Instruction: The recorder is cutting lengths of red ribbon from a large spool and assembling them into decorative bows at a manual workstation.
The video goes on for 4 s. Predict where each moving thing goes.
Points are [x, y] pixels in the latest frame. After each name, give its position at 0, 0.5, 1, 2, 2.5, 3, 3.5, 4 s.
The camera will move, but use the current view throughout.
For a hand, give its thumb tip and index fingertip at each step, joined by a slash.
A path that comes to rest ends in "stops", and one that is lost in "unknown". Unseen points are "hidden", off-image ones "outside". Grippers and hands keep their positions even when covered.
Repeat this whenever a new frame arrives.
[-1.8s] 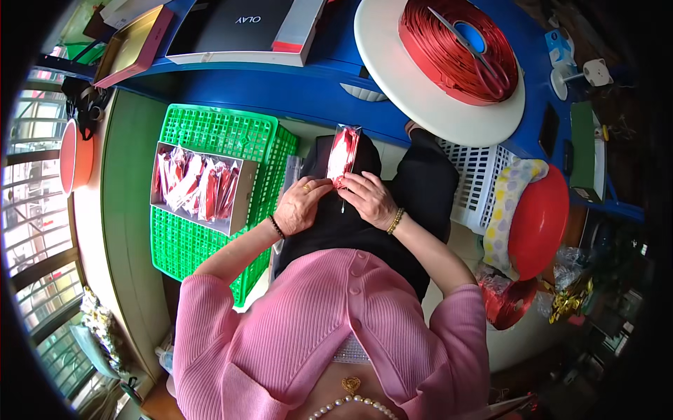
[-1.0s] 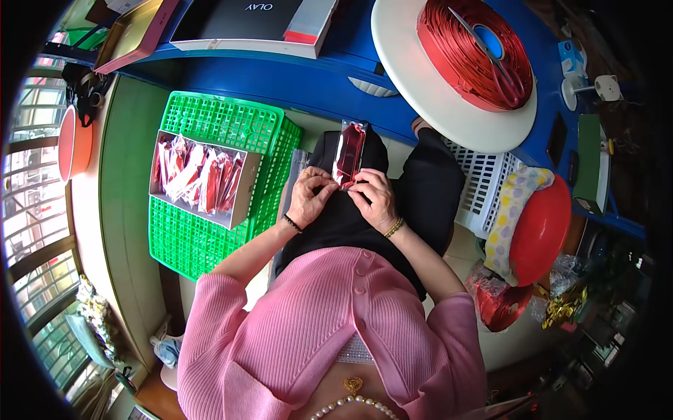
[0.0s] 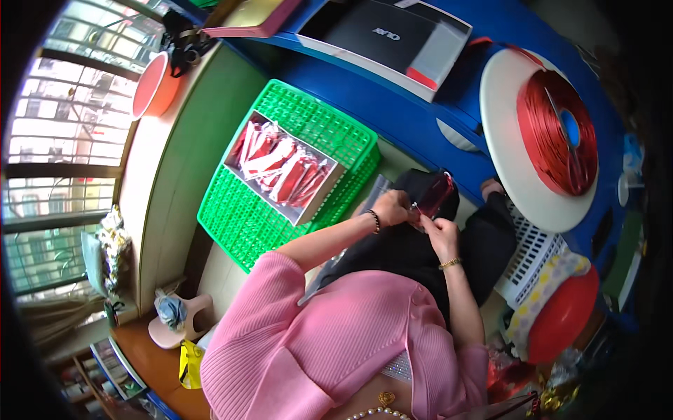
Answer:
clear packet of folded red ribbon: [434, 196] [268, 141] [274, 143] [287, 147] stops
red-handled scissors: [568, 145] [568, 145] [562, 139] [563, 133] [543, 110] [551, 111] [560, 110] [561, 110]
left hand: [417, 219]/[404, 212] [260, 163]/[259, 163] [469, 73]/[479, 53] [268, 221]/[265, 225] [382, 180]/[381, 161] [469, 139]/[465, 111] [440, 152]/[433, 141] [446, 154]/[443, 149]
right hand: [423, 217]/[429, 233] [518, 207]/[519, 207] [573, 174]/[574, 167] [557, 160]/[570, 160] [542, 137]/[555, 134] [550, 145]/[562, 144] [560, 143]/[570, 142] [558, 146]/[569, 141]

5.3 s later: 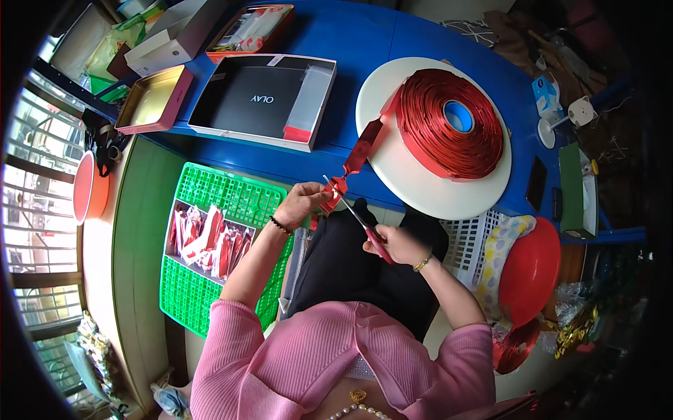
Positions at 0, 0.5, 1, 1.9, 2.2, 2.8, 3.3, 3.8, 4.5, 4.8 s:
red-handled scissors: [360, 218] [426, 149] [460, 125] stops
length of red ribbon: [324, 206] [289, 175] [321, 172] [333, 236] [330, 200] [230, 209] [314, 186] [283, 172] [283, 191] [246, 160]
left hand: [329, 195]/[332, 199] [301, 159]/[305, 156] [320, 155]/[324, 152] [327, 282]/[366, 199] [347, 189]/[355, 211] [134, 86]/[167, 97] [337, 215]/[336, 182] [283, 160]/[305, 173] [309, 209]/[311, 182] [234, 145]/[260, 159]
right hand: [368, 241]/[371, 244] [436, 176]/[449, 174] [387, 200]/[412, 162] [349, 242]/[356, 242] [353, 244]/[378, 184] [294, 277]/[287, 270] [319, 193]/[316, 182] [304, 255]/[304, 192] [295, 202]/[292, 192] [291, 248]/[290, 201]

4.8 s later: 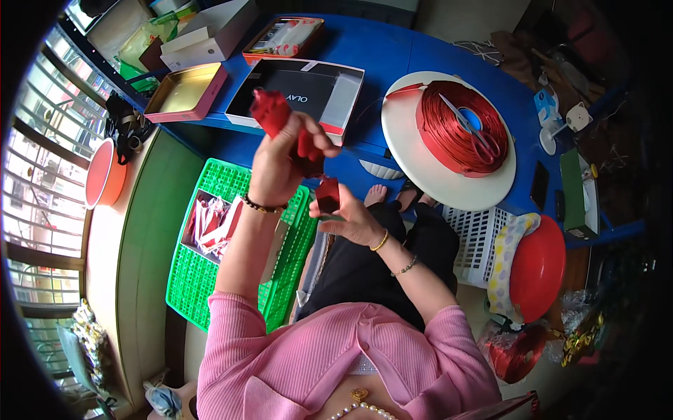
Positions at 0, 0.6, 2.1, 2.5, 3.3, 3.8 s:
length of red ribbon: [294, 136] [348, 155] [378, 196] [371, 230] [363, 267] [364, 263]
left hand: [292, 116]/[313, 132] [368, 178]/[368, 164] [386, 203]/[392, 193] [379, 225]/[382, 236] [371, 255]/[377, 255] [373, 250]/[380, 250]
right hand: [325, 224]/[323, 185] [361, 157]/[355, 149] [426, 178]/[397, 171] [389, 219]/[384, 203] [376, 245]/[372, 231] [376, 240]/[378, 230]

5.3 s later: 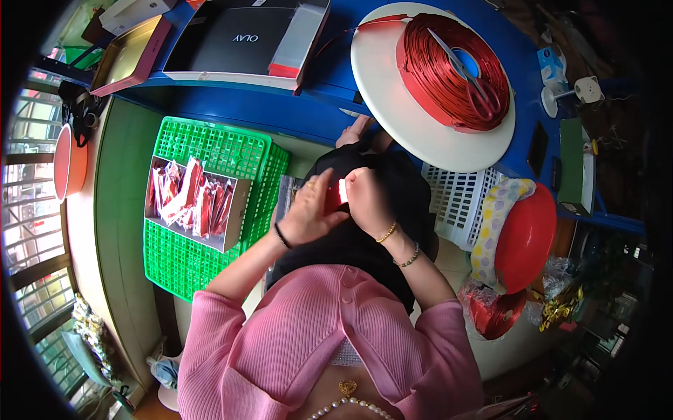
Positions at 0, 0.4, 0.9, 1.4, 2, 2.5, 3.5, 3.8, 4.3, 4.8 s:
length of red ribbon: [335, 196] [330, 214] [336, 216] [334, 226] [332, 239] [331, 234] [327, 189] [327, 179] [328, 176] [332, 133]
left hand: [342, 216]/[330, 170] [344, 205]/[352, 208] [344, 203]/[348, 204] [346, 212]/[351, 215] [344, 223]/[349, 228] [342, 217]/[347, 220] [323, 166]/[330, 168] [324, 164]/[333, 163] [312, 142]/[325, 144] [305, 99]/[317, 98]
right hand: [349, 182]/[351, 180] [346, 194]/[348, 190] [351, 194]/[349, 195] [349, 205]/[341, 192] [347, 215]/[335, 208] [343, 210]/[334, 201] [332, 218]/[329, 219] [336, 194]/[333, 193] [336, 187]/[345, 181] [336, 152]/[344, 152]

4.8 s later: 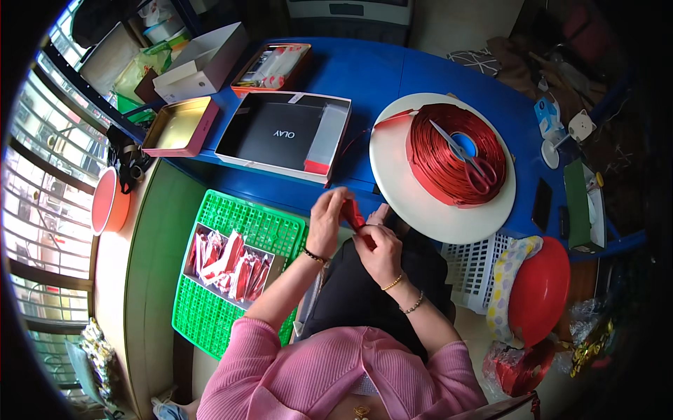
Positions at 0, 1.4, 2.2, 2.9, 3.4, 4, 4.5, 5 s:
length of red ribbon: [355, 219] [390, 242] [381, 253] [384, 254] [363, 254] [362, 256] [355, 243] [359, 249]
clear plastic sleeve: hidden [300, 120] [356, 205] [360, 211] [350, 232] [360, 252] [355, 243] [363, 257]
left hand: [334, 192]/[343, 190] [301, 137]/[300, 143] [353, 217]/[350, 223] [374, 235]/[379, 234] [354, 222]/[364, 222] [356, 229]/[370, 240] [362, 246]/[374, 247] [359, 240]/[372, 244]
right hand: [358, 235]/[365, 235] [390, 256]/[396, 256] [385, 267]/[391, 269] [381, 264]/[388, 266] [377, 278]/[379, 260] [377, 276]/[375, 268] [369, 269]/[368, 260] [390, 275]/[394, 268]

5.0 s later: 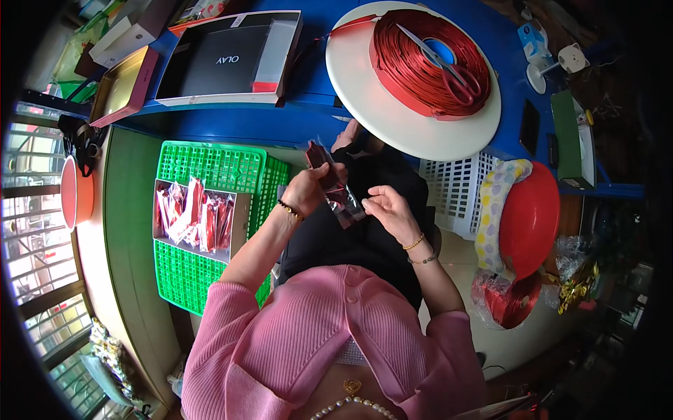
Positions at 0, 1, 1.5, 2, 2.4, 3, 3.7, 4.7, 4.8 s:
left hand: [325, 163]/[341, 166] [330, 202]/[332, 206] [324, 203]/[327, 207] [319, 209]/[314, 216] [329, 205]/[326, 208] [317, 210]/[317, 216] stops
right hand: [365, 200]/[369, 191] [332, 222]/[339, 214] [445, 195]/[450, 199] [500, 226]/[493, 225] [526, 219]/[528, 214] [503, 194]/[505, 195] [523, 202]/[516, 198] [538, 210]/[519, 195] [524, 203]/[521, 199]

